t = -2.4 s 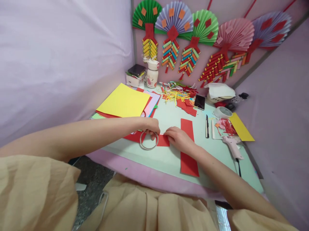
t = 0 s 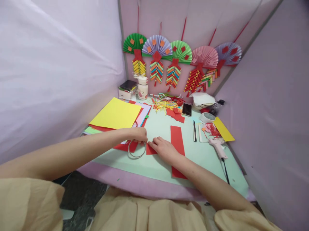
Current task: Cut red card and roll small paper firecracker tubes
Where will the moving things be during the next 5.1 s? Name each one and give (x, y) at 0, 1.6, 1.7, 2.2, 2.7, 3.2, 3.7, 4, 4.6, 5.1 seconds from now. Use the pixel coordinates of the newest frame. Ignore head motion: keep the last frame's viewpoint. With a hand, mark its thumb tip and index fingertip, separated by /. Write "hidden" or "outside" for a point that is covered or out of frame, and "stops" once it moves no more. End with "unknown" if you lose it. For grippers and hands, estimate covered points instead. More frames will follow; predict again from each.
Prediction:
thin roll of white double-sided tape: (137, 148) (140, 154) (139, 154) (140, 155) (141, 154) (142, 153) (143, 153) (143, 152) (143, 149) (143, 142)
red-handled scissors: (135, 124) (156, 106) (148, 110) (137, 117) (158, 127) (166, 157) (166, 156) stops
left hand: (145, 143)/(143, 144) (147, 147)/(144, 149) (147, 147)/(144, 149) (148, 146)/(145, 149) (148, 146)/(146, 149) (149, 146)/(146, 149) (151, 147)/(148, 149) (151, 146)/(148, 149) (151, 146)/(149, 148) (153, 139)/(150, 140)
right hand: (154, 148)/(149, 143) (155, 106)/(158, 107) (151, 110)/(154, 111) (140, 121)/(142, 120) (159, 135)/(162, 131) (171, 162)/(172, 159) (168, 160)/(170, 157) stops

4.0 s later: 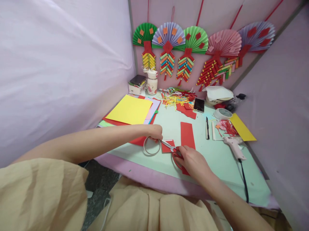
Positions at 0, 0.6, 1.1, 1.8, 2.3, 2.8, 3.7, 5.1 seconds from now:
thin roll of white double-sided tape: (152, 146) (152, 143) (152, 136) (146, 139) (145, 150) (146, 150) (159, 154) (151, 154)
red-handled scissors: (175, 151) (175, 151) (174, 150) (176, 128) (168, 122) stops
small red card square: (168, 147) (168, 147) (168, 147) (168, 147) (166, 145) (166, 146) (163, 141) (163, 141)
left hand: (160, 141)/(157, 143) (160, 140)/(158, 142) (162, 134)/(159, 135) (154, 127)/(151, 129) (148, 137)/(147, 139) (150, 136)/(148, 140) (169, 143)/(166, 144) (161, 148)/(157, 150)
right hand: (177, 155)/(178, 153) (177, 155)/(178, 155) (178, 155)/(179, 153) (178, 133)/(180, 132) (168, 139)/(164, 137) (164, 150)/(161, 143) (169, 141)/(168, 146) (171, 144)/(172, 146)

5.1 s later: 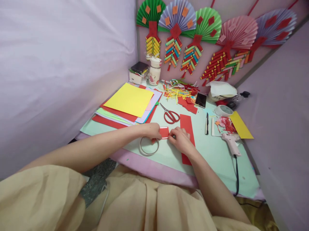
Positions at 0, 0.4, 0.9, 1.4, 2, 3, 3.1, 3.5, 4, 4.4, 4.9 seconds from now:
red-handled scissors: (169, 114) (169, 114) (169, 114) (169, 114) (169, 114) (169, 114) (168, 113) (174, 119) (179, 148) (176, 149) (175, 148)
right hand: (170, 136)/(171, 139) (170, 136)/(171, 139) (170, 136)/(170, 139) (173, 137)/(171, 138) (170, 146)/(165, 138) (176, 123)/(172, 119) (173, 118)/(172, 116) (176, 124)/(179, 123) (184, 155)/(182, 148) (180, 152)/(180, 146) (178, 151)/(177, 147)

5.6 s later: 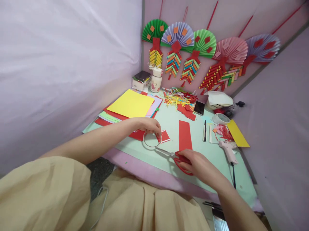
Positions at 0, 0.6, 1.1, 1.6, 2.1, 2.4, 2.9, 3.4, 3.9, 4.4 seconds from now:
thin roll of white double-sided tape: (152, 139) (148, 131) (147, 129) (148, 131) (147, 130) (147, 130) (148, 136) (148, 139) (149, 142) (150, 140)
red-handled scissors: (176, 157) (168, 118) stops
left hand: (161, 135)/(159, 135) (152, 120)/(150, 122) (150, 120)/(149, 122) (151, 121)/(150, 122) (150, 121)/(149, 122) (150, 120)/(148, 121) (153, 126)/(151, 128) (156, 130)/(154, 131) (159, 135)/(157, 135) (160, 133)/(155, 136)
right hand: (182, 161)/(180, 160) (170, 121)/(171, 119) (162, 141)/(164, 141) (169, 139)/(170, 133) (161, 141)/(164, 129) (159, 137)/(160, 134) (163, 132)/(164, 134) (162, 133)/(163, 136) (160, 133)/(160, 137) (166, 131)/(167, 135)

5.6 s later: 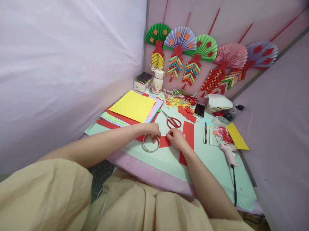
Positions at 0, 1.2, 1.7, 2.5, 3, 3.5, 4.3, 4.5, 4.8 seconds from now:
red-handled scissors: (171, 121) (171, 121) (171, 121) (171, 121) (171, 121) (171, 120) (174, 141) (170, 148) (170, 148)
right hand: (168, 135)/(169, 137) (170, 133)/(169, 134) (167, 141)/(163, 139) (166, 141)/(163, 138) (166, 142)/(160, 136) (173, 130)/(167, 125) (177, 147)/(177, 144) (179, 154)/(179, 151) (175, 153)/(174, 148)

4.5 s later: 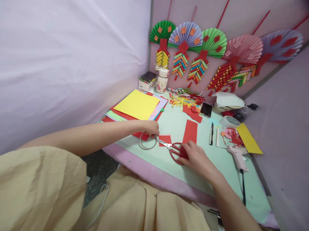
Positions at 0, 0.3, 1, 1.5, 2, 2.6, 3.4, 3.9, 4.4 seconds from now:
thin roll of white double-sided tape: (148, 140) (148, 140) (149, 140) (150, 140) (150, 138) (159, 137) (155, 127) stops
red-handled scissors: (173, 148) (173, 147) (177, 146) (174, 146) (174, 146) (174, 156) (172, 119) (175, 121) (175, 121)
left hand: (157, 136)/(155, 138) (158, 136)/(155, 138) (158, 136)/(154, 137) (159, 137)/(156, 138) (158, 136)/(155, 135) (170, 135)/(168, 134) (158, 120)/(161, 119) (158, 119)/(160, 118) (157, 118)/(159, 115)
right hand: (181, 155)/(182, 152) (177, 153)/(176, 148) (180, 150)/(180, 145) (176, 150)/(177, 146) (177, 150)/(177, 149) (179, 159)/(177, 157) (173, 127)/(170, 123) (169, 141)/(163, 139) (168, 140)/(162, 136)

